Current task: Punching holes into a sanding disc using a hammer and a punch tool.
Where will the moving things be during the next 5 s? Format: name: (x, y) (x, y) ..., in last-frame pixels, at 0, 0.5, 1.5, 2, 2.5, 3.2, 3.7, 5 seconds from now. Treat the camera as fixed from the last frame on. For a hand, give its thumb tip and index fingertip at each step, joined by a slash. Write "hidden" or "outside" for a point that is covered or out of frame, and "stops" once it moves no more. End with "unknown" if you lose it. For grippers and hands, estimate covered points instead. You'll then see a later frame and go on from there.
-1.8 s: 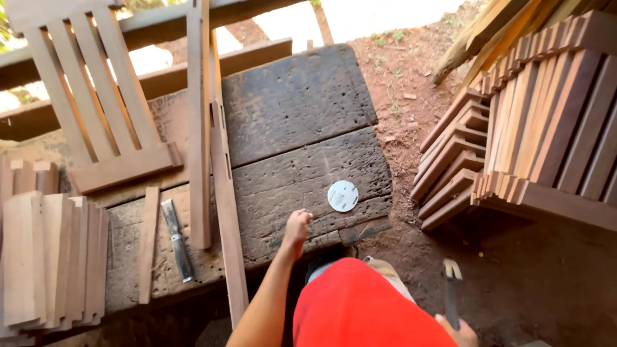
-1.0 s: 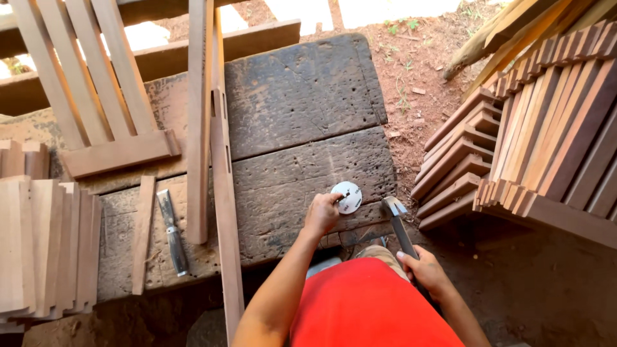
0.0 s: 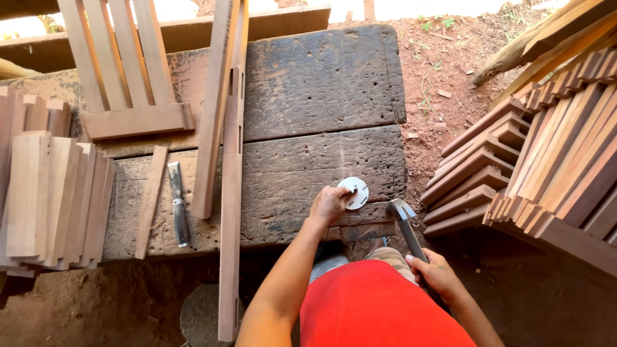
round sanding disc: (354, 193) (354, 193) (354, 193) (345, 196) stops
claw hammer with dark handle: (412, 240) (390, 207) (389, 212) (384, 218) (384, 218) (386, 216) (371, 208) (379, 213)
left hand: (350, 195)/(349, 192) (346, 199)/(349, 197) (335, 202)/(341, 198) (337, 198)/(335, 187) (335, 198)/(341, 194) (336, 198)/(342, 195) (334, 202)/(337, 201) (333, 200)/(340, 195)
right hand: (411, 258)/(411, 266) (387, 223)/(389, 214) (386, 229)/(390, 228) (385, 231)/(390, 231) (385, 231)/(391, 231) (383, 229)/(388, 231) (369, 222)/(376, 222) (379, 228)/(384, 230)

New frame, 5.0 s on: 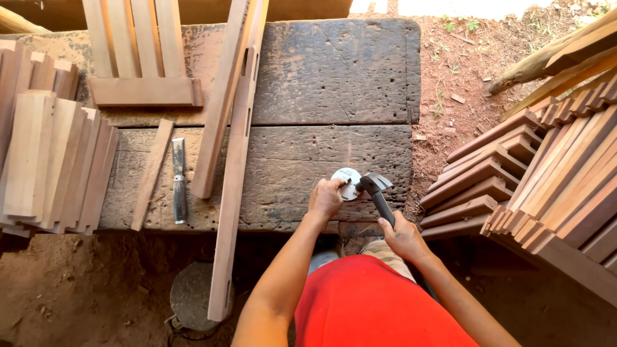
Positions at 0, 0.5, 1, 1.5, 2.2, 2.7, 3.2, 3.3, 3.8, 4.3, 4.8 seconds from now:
right hand: (381, 223)/(385, 225) (377, 211)/(383, 209) (368, 213)/(377, 215) (376, 227)/(384, 229) (379, 226)/(385, 229) (380, 227)/(385, 230) (378, 216)/(384, 218) (375, 215)/(383, 217) (376, 226)/(383, 232) stops

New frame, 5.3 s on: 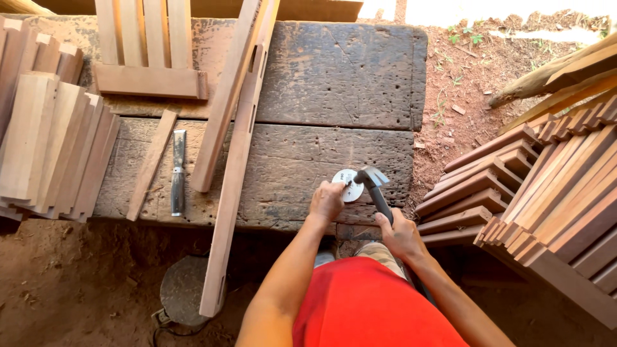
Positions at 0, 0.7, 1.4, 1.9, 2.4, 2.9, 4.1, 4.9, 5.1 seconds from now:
right hand: (376, 216)/(380, 218) (379, 227)/(383, 231) (378, 227)/(384, 230) (378, 229)/(384, 231) (378, 227)/(383, 231) (368, 216)/(378, 217) (381, 225)/(387, 228) stops

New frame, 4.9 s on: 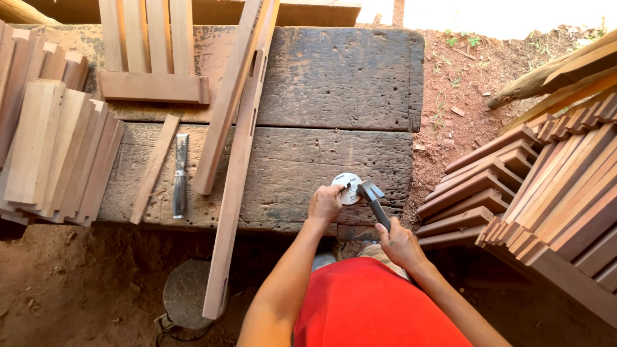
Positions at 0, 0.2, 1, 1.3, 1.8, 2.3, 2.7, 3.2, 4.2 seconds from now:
claw hammer with dark handle: (379, 212) (380, 212) (380, 212) (391, 195) (376, 206) stops
right hand: (378, 227)/(385, 229) (379, 227)/(385, 229) (378, 225)/(384, 229) (383, 209)/(385, 213) (371, 220)/(376, 222) (374, 224)/(380, 228) (373, 223)/(380, 227) stops

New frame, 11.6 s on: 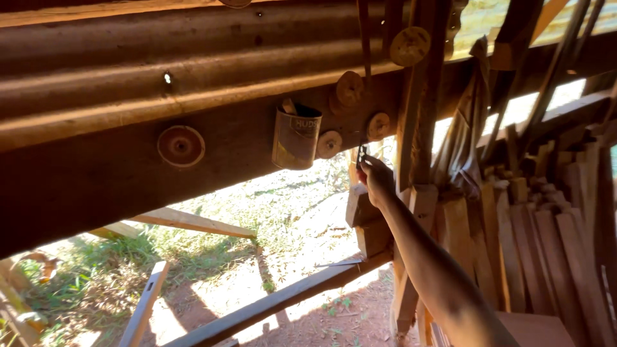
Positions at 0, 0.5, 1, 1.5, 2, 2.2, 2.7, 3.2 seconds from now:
small dark metal punch: (362, 155) (337, 140) hidden hidden hidden hidden hidden hidden
right hand: (362, 162)/(364, 158) (340, 147)/(338, 144) (334, 225)/(330, 223) outside outside outside outside outside

